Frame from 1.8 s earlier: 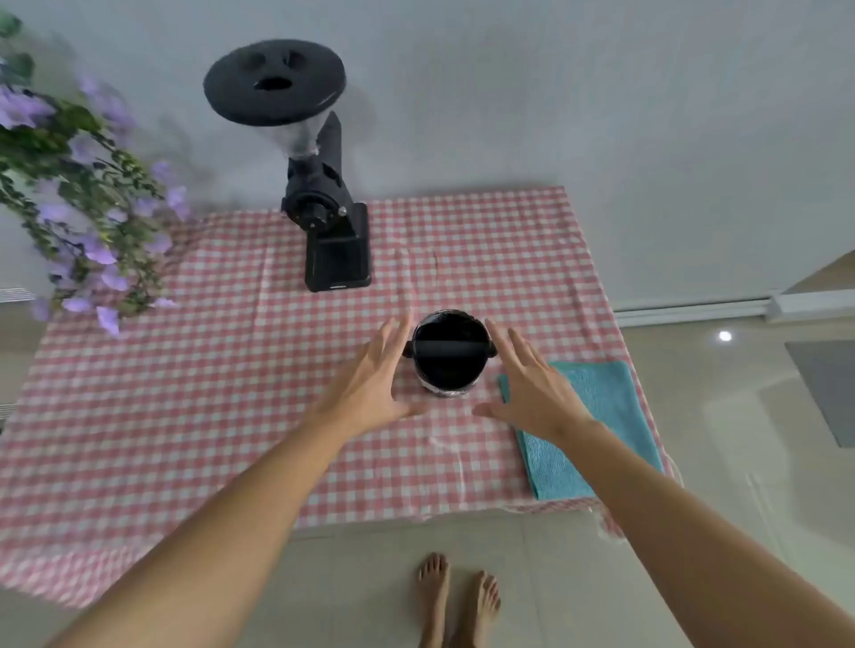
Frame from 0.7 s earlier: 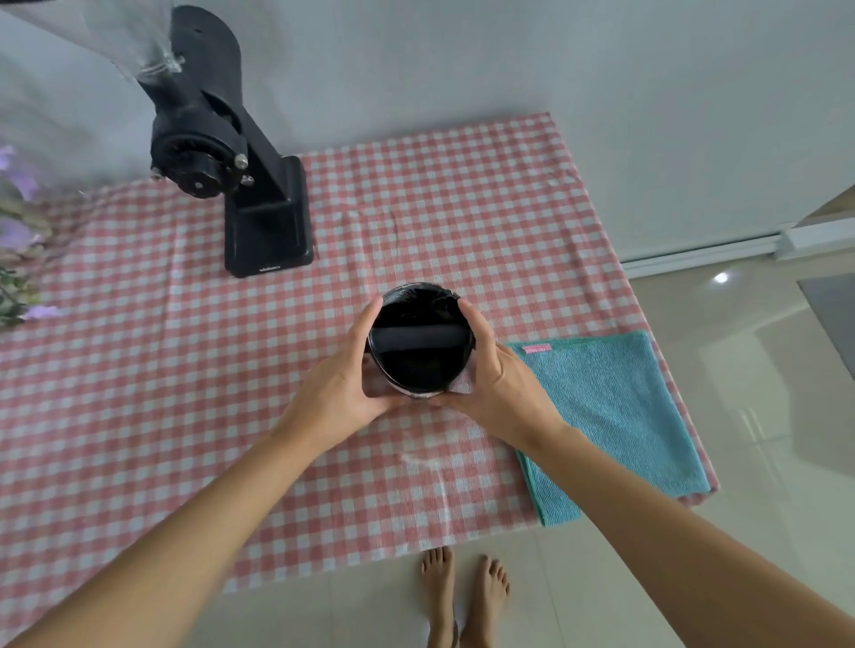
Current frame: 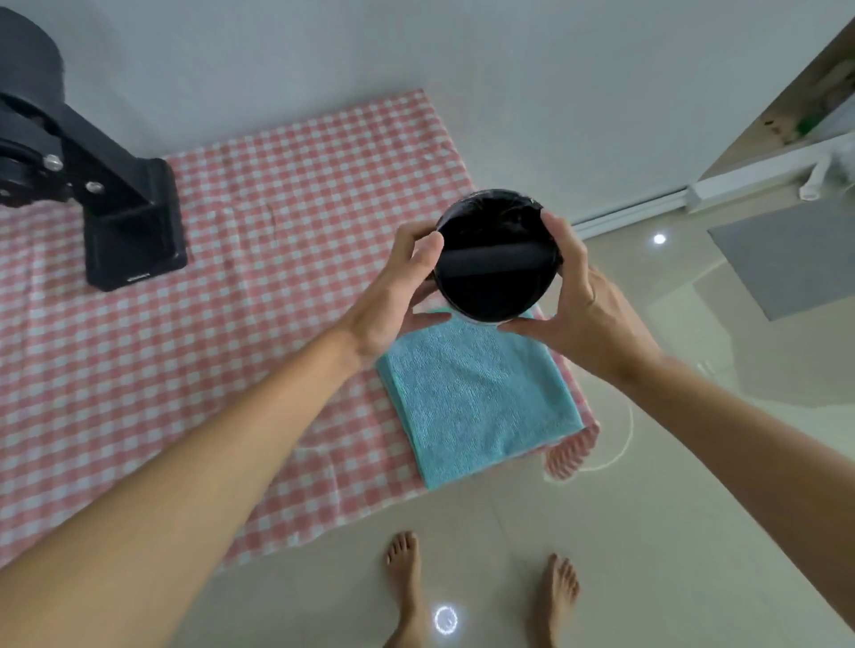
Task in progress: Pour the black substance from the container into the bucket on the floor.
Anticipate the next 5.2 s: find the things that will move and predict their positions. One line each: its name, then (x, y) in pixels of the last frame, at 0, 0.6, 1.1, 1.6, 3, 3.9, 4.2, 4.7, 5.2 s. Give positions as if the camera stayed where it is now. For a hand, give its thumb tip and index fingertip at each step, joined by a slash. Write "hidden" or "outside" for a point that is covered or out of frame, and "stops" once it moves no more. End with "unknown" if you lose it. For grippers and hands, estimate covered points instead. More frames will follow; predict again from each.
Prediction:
black knock box container: (494, 257) (719, 314) (682, 376) (599, 403) (569, 410) (572, 411) (573, 413) (597, 416) (706, 408)
left hand: (441, 236)/(458, 241) (688, 289)/(685, 297) (675, 377)/(658, 356) (616, 431)/(565, 383) (554, 434)/(561, 394) (558, 432)/(562, 394) (567, 437)/(560, 392) (591, 411)/(576, 414) (679, 385)/(675, 410)
right hand: (499, 328)/(538, 215) (707, 377)/(764, 279) (680, 414)/(719, 341) (627, 469)/(642, 421) (607, 456)/(627, 415) (606, 455)/(624, 416) (606, 455)/(622, 416) (623, 454)/(638, 402) (711, 457)/(751, 378)

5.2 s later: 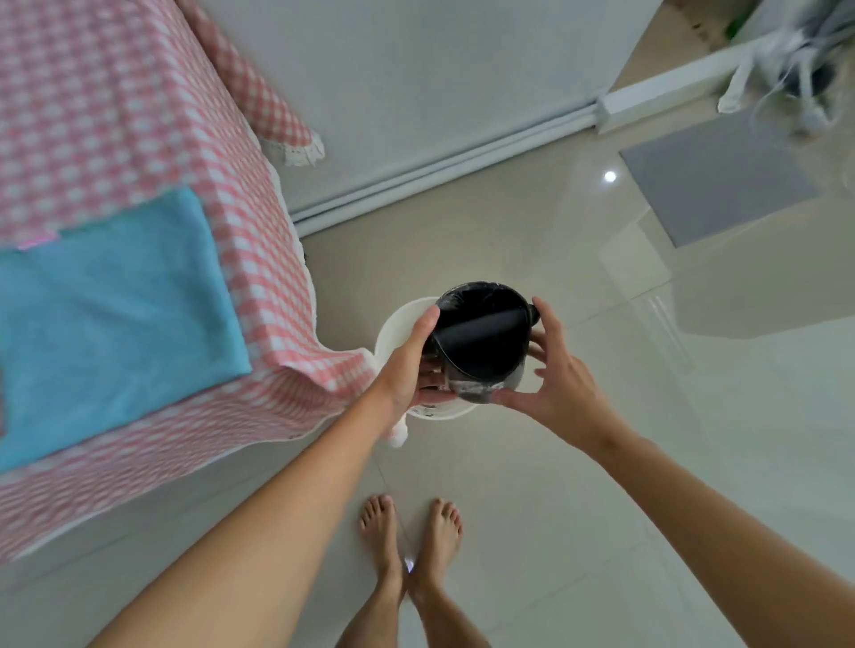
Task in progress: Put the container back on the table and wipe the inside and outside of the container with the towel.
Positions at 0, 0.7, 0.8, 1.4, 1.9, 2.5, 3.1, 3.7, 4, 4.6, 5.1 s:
black knock box container: (481, 338) hidden hidden hidden hidden outside outside stops
teal towel: (114, 327) (114, 327) (114, 327) (114, 327) (114, 327) (114, 327) (114, 327) (114, 327) (114, 327) outside outside

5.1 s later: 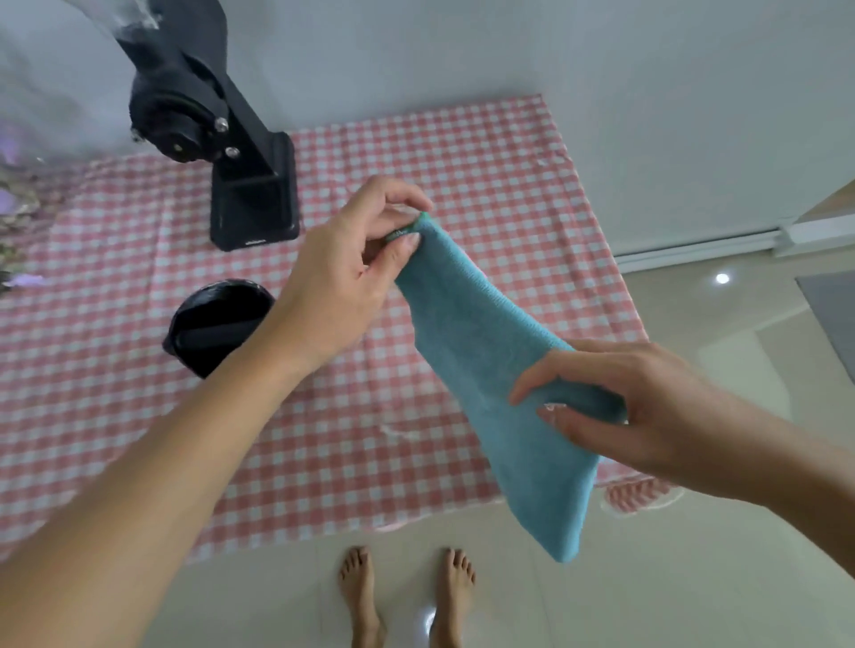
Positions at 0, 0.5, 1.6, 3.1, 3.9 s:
black knock box container: (220, 327) (220, 327) (220, 327) (231, 342) hidden
teal towel: (508, 387) (517, 304) (447, 409) (304, 396) hidden
left hand: (409, 235)/(427, 217) (375, 186)/(402, 140) (430, 215)/(440, 188) (208, 323)/(245, 306) unknown
right hand: (544, 413)/(512, 399) (618, 316)/(632, 285) (450, 411)/(428, 432) (266, 372)/(257, 294) unknown

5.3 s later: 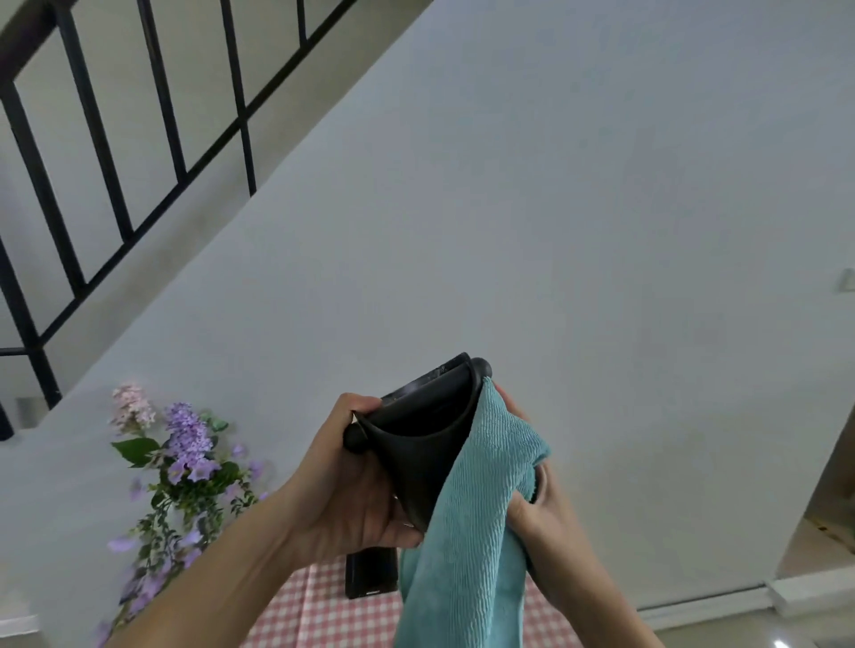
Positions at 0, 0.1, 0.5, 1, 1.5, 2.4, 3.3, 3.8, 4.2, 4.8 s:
black knock box container: (421, 438) (418, 436) (423, 447) (461, 440) (499, 519) (468, 631) (441, 628) (455, 636) (432, 613) (422, 636)
teal towel: (474, 521) (470, 519) (460, 535) (466, 546) (571, 550) (591, 623) (595, 601) (562, 616) (553, 629) (521, 585)
left hand: (394, 410)/(446, 440) (391, 409)/(441, 438) (389, 415)/(439, 449) (458, 443)/(463, 425) (488, 480)/(505, 470) (462, 619)/(474, 584) (443, 563)/(463, 568) (448, 590)/(442, 565) (424, 587)/(419, 552) (381, 584)/(392, 621)
right hand: (463, 485)/(482, 396) (458, 475)/(482, 392) (483, 519)/(464, 463) (459, 549)/(481, 481) (549, 455)/(518, 468) (507, 567)/(492, 562) (513, 506)/(492, 475) (478, 539)/(503, 546) (492, 576)/(511, 582) (454, 507)/(407, 488)

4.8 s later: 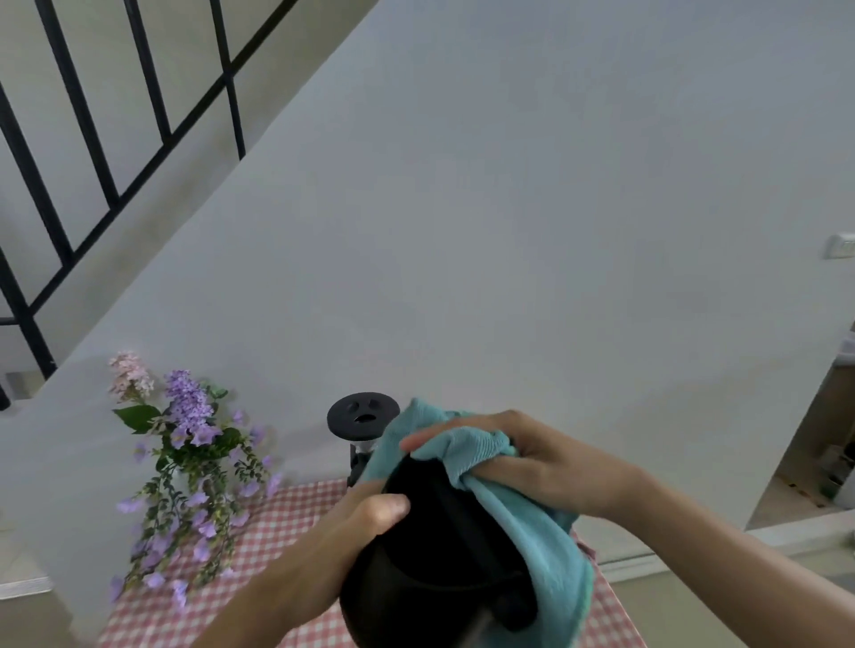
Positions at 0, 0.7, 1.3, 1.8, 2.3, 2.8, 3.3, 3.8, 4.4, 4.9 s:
black knock box container: (430, 561) (398, 453) (375, 407) (377, 428) (400, 473) (437, 544) (405, 567) (421, 570) (393, 577) (371, 587)
teal towel: (521, 514) (473, 482) (470, 405) (462, 473) (496, 520) (554, 547) (558, 559) (557, 615) stops
left hand: (388, 524)/(401, 553) (382, 439)/(393, 407) (442, 452)/(411, 382) (368, 459)/(393, 420) (413, 525)/(414, 425) (397, 640)/(411, 484) (421, 636)/(400, 541) (441, 616)/(428, 543) (394, 626)/(365, 534) (374, 630)/(350, 555)
right hand: (457, 451)/(413, 435) (417, 491)/(428, 423) (386, 467)/(367, 386) (425, 455)/(417, 382) (477, 447)/(465, 391) (462, 458)/(470, 489) (535, 489)/(535, 497) (514, 581)/(504, 526) (405, 628)/(423, 519) (367, 627)/(392, 550)

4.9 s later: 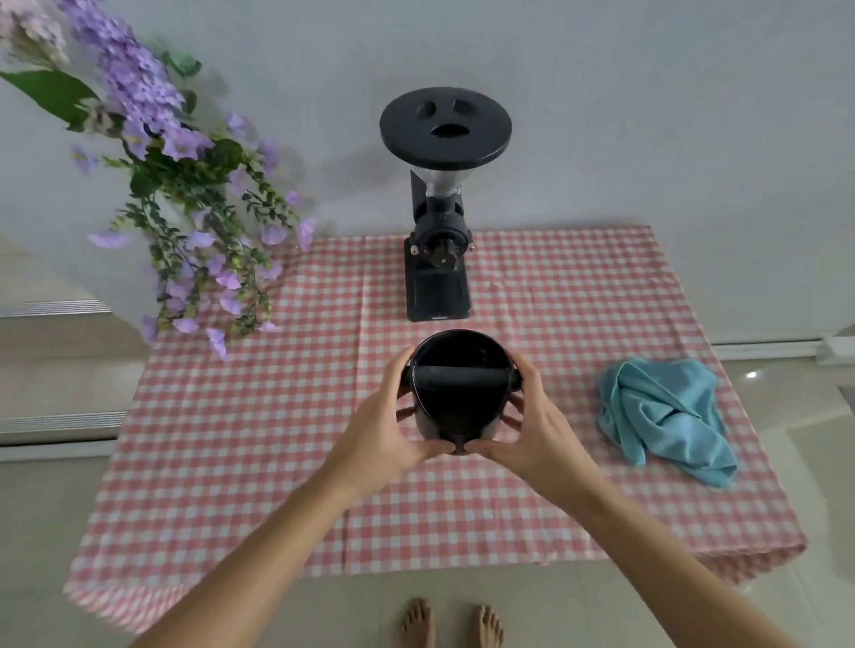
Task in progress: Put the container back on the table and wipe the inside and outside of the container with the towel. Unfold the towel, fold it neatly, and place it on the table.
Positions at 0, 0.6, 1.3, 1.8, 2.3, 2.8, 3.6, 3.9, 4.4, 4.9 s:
black knock box container: (461, 389) (445, 336) (444, 333) (452, 342) stops
teal towel: (665, 415) (665, 415) (665, 415) (665, 415) (665, 415) (673, 409) (662, 404) (659, 398) (677, 284) (741, 262)
left hand: (468, 446)/(426, 342) (444, 377)/(414, 307) (440, 375)/(411, 302) (498, 372)/(489, 331) (642, 377)/(630, 357) (629, 340)/(655, 363) (658, 330)/(708, 361) (689, 332)/(725, 351) (665, 155)/(660, 155) (639, 268)/(694, 239)
right hand: (460, 445)/(493, 345) (447, 375)/(470, 305) (453, 372)/(476, 304) (585, 393)/(609, 325) (671, 397)/(663, 373) (689, 390)/(667, 386) (654, 386)/(634, 368) (650, 398)/(654, 355) (835, 201)/(797, 195) (847, 242)/(828, 204)

